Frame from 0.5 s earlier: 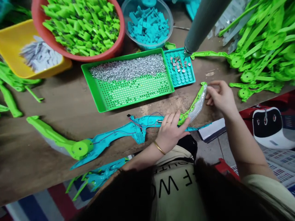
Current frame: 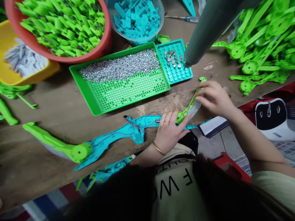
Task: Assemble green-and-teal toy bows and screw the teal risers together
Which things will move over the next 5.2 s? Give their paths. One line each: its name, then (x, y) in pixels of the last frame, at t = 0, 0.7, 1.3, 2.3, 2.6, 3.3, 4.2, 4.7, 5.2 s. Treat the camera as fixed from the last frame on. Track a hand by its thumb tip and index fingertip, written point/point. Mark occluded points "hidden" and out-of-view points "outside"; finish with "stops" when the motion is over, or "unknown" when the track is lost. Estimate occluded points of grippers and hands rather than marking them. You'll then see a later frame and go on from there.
left hand: (188, 129)/(188, 116) (193, 118)/(188, 107) (191, 117)/(191, 106) (190, 118)/(191, 106) (191, 117)/(191, 106) (191, 119)/(194, 108) (196, 121)/(189, 108) stops
right hand: (196, 97)/(197, 95) (193, 112)/(190, 109) (195, 109)/(192, 101) (201, 92)/(199, 89) (200, 91)/(199, 90) (202, 97)/(201, 93) (206, 97)/(207, 95) (203, 95)/(203, 97) (201, 96)/(204, 95)

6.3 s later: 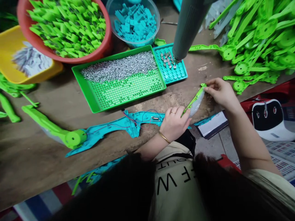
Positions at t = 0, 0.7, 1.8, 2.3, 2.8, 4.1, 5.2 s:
green limb cover half: hidden hidden outside (189, 108) (219, 97) (192, 103) (202, 101)
left hand: (190, 119)/(189, 110) (169, 125)/(173, 114) (170, 122)/(172, 110) (179, 112)/(170, 94) (170, 127)/(172, 121) (183, 135)/(181, 120) (197, 110)/(191, 105)
right hand: (204, 89)/(205, 85) (220, 51)/(220, 50) (240, 56)/(240, 52) (178, 131)/(176, 108) (223, 109)/(213, 82) (179, 127)/(172, 111) (213, 87)/(217, 79)

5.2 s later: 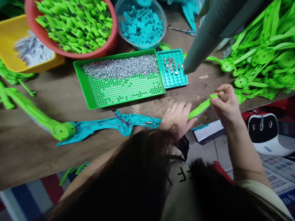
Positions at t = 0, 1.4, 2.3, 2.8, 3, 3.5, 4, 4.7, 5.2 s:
teal toy bow with green limbs: (125, 123) (123, 122) (123, 121) (125, 125) (124, 124) (130, 124) (129, 129) (126, 133) (129, 128)
translucent plastic limb insert: hidden hidden hidden (203, 122) (201, 122) (205, 119) (187, 116) (177, 127) (177, 127)
green limb cover half: (199, 110) (208, 114) (218, 117) (204, 115) (202, 114) (204, 111) (185, 114) (181, 118) (181, 118)
left hand: (193, 118)/(188, 112) (183, 126)/(180, 124) (181, 127)/(177, 122) (181, 128)/(176, 123) (181, 128)/(174, 124) (184, 128)/(177, 124) (102, 129)/(108, 126) (121, 135)/(123, 130) (139, 126)/(142, 123)
right hand: (211, 97)/(216, 90) (182, 127)/(184, 123) (174, 135)/(176, 125) (244, 100)/(227, 94) (236, 92)/(222, 94) (176, 135)/(181, 125) (179, 123)/(182, 118) (121, 123)/(122, 119) (138, 123)/(141, 117)

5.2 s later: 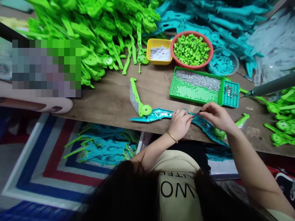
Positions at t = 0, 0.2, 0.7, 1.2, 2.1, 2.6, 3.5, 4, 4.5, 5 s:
right hand: (200, 114)/(202, 111) (200, 112)/(200, 110) (197, 113)/(192, 110) (194, 117)/(191, 115) (192, 116)/(191, 114) (208, 128)/(203, 125) (199, 117)/(200, 118) (199, 120)/(198, 120) (199, 119)/(198, 120) (214, 120)/(212, 119)

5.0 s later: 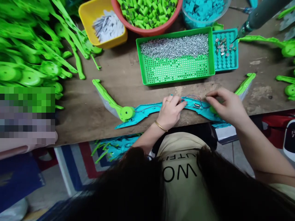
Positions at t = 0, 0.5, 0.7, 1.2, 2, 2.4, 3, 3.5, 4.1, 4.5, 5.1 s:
right hand: (207, 98)/(205, 97) (191, 100)/(186, 98) (192, 103)/(192, 103) (190, 103)/(190, 104) (200, 100)/(199, 101) (202, 102)/(202, 104) (203, 107)/(204, 107) (204, 104)/(205, 105) (205, 108)/(206, 108) stops

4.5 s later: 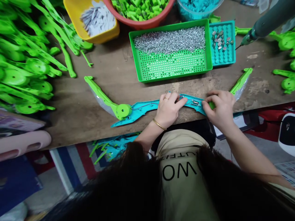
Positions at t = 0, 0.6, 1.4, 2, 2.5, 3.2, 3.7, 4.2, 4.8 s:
left hand: (181, 102)/(186, 100) (184, 103)/(188, 99) (183, 102)/(188, 97) (193, 109)/(192, 99) (185, 105)/(188, 97) (181, 103)/(180, 103) (180, 104)/(180, 104) (179, 103)/(181, 97) (179, 101)/(178, 96)
right hand: (204, 102)/(205, 104) (205, 103)/(205, 104) (204, 111)/(203, 105) (198, 114)/(198, 105) (200, 115)/(201, 106) (185, 100)/(184, 98) (183, 102)/(182, 101) (183, 99)/(181, 100) (182, 101)/(180, 98)

